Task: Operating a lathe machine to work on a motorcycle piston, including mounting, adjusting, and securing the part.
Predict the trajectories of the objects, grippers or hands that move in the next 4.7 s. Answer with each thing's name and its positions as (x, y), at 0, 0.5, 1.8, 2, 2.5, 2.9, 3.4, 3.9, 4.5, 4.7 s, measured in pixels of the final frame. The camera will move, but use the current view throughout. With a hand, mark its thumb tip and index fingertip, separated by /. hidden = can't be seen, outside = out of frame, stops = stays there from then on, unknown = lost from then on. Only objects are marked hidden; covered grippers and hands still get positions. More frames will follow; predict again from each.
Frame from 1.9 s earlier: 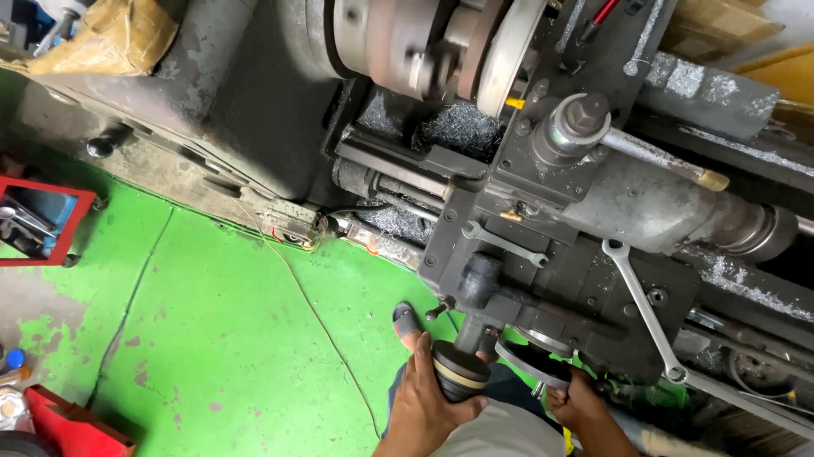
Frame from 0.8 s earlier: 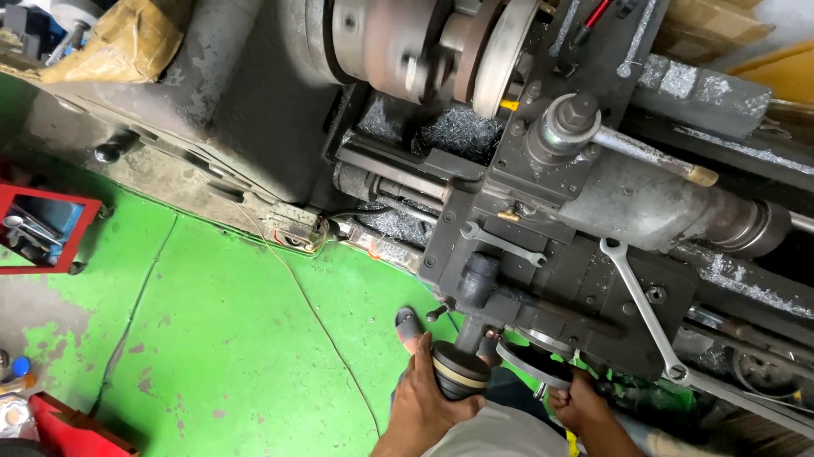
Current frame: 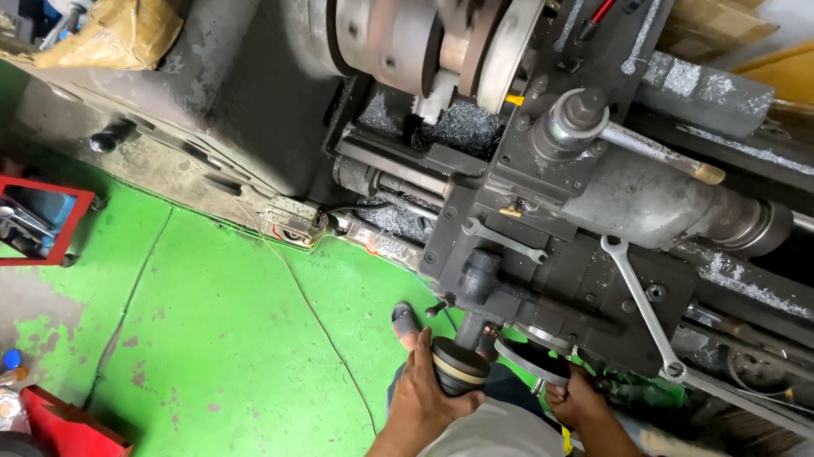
left hand: (480, 394)/(427, 329) (479, 395)/(427, 329) (423, 363)/(462, 360) (421, 359)/(456, 372) (489, 412)/(430, 340) (582, 448)/(544, 383) (566, 390)/(516, 347) (566, 388)/(513, 347) (553, 388)/(513, 346) (571, 404)/(523, 347)

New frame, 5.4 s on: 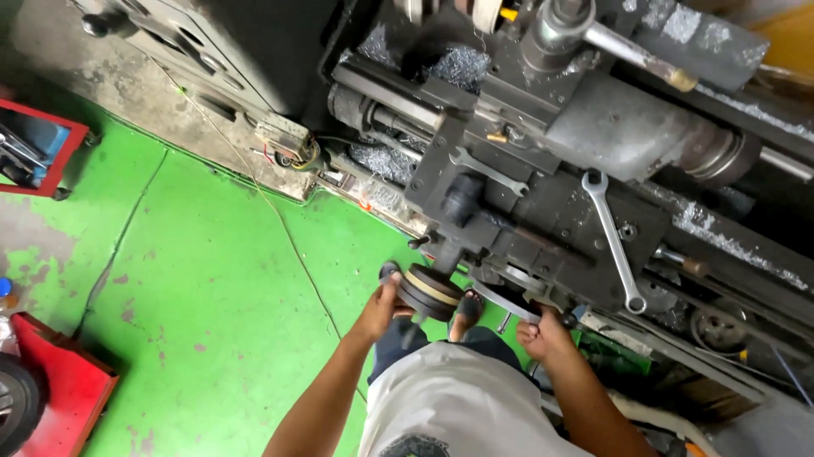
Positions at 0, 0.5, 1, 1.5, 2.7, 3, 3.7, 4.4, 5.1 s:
left hand: (401, 275)/(404, 273) (457, 314)/(407, 258) (458, 313)/(404, 254) (455, 314)/(406, 254) (457, 314)/(408, 254) (457, 314)/(409, 254) (454, 314)/(405, 253) (453, 308)/(404, 251) (403, 292)/(432, 290)

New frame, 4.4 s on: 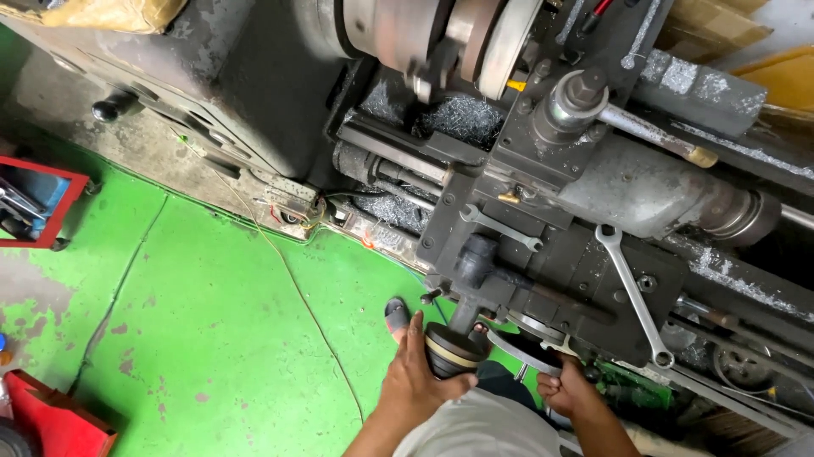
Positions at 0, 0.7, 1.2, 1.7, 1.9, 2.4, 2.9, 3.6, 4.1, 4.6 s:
left hand: (472, 377)/(416, 313) (418, 357)/(447, 349) (418, 348)/(451, 339) outside/(530, 395) (562, 413)/(509, 357) (556, 379)/(504, 335) (549, 377)/(501, 335) stops
right hand: (552, 354)/(548, 359) (552, 357)/(545, 350) (548, 351)/(547, 354) (544, 349)/(546, 363) (542, 350)/(544, 362) (542, 351)/(543, 360) (540, 352)/(545, 362) (525, 351)/(526, 358) (549, 354)/(545, 367) (544, 357)/(543, 371)

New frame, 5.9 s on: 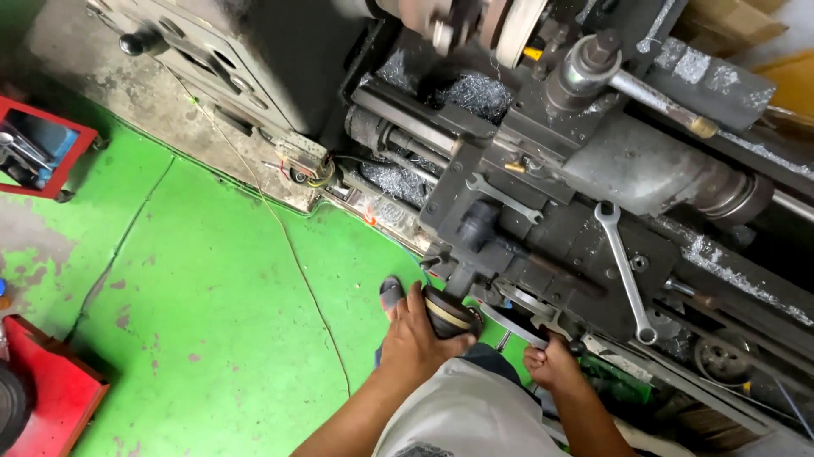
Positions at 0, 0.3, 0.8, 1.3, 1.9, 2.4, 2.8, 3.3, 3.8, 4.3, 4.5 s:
right hand: (540, 331)/(540, 342) (542, 333)/(539, 334) (548, 336)/(539, 329) (542, 336)/(536, 327) (540, 336)/(536, 328) (541, 338)/(537, 329) (542, 336)/(538, 326) (542, 337)/(537, 330) (540, 335)/(538, 331) stops

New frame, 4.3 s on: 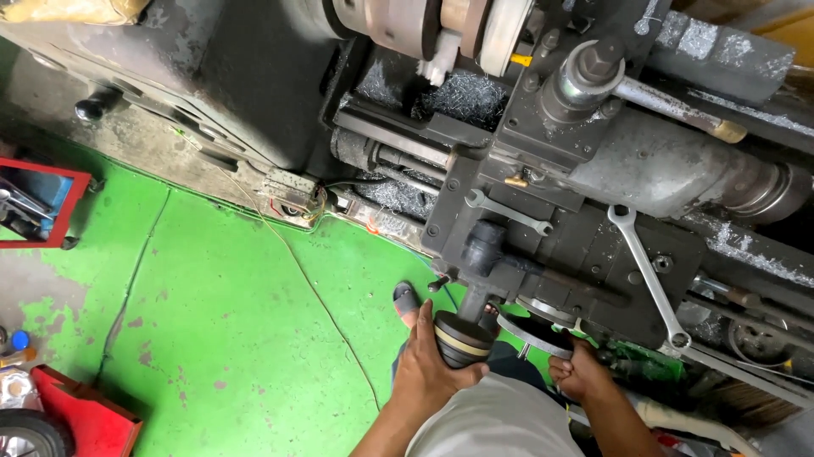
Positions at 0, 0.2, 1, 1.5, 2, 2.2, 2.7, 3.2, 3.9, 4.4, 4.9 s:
left hand: (486, 366)/(427, 301) (485, 366)/(427, 301) (486, 366)/(427, 302) (484, 368)/(426, 301) (486, 371)/(427, 303) (484, 372)/(433, 303) (431, 336)/(458, 320) (485, 380)/(442, 312) (569, 374)/(516, 319) (571, 371)/(519, 329) (568, 368)/(517, 327)

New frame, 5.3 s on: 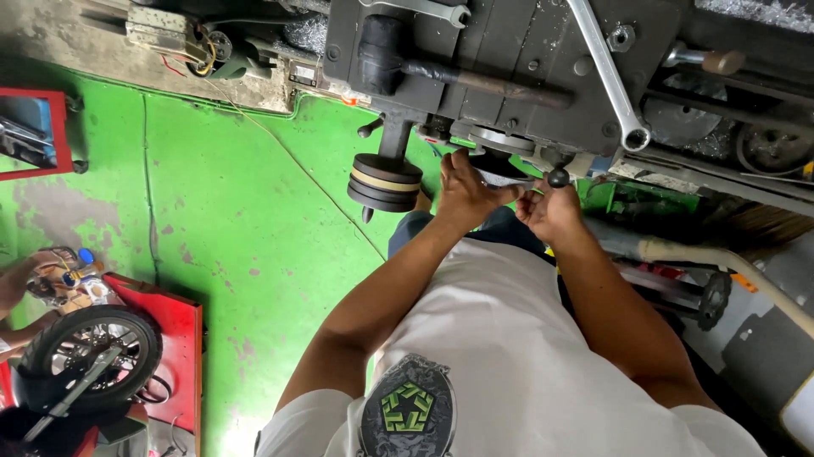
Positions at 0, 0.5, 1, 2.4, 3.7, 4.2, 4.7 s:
left hand: (524, 196)/(466, 156) (515, 189)/(465, 152) (463, 156)/(456, 140) (528, 184)/(472, 150) (528, 187)/(470, 154) (521, 191)/(472, 157) (438, 231)/(367, 175)
right hand: (541, 175)/(535, 190) (506, 184)/(505, 186) (538, 181)/(532, 188) (521, 163)/(518, 169) (520, 162)/(519, 174) (523, 165)/(525, 178) (527, 167)/(525, 179)

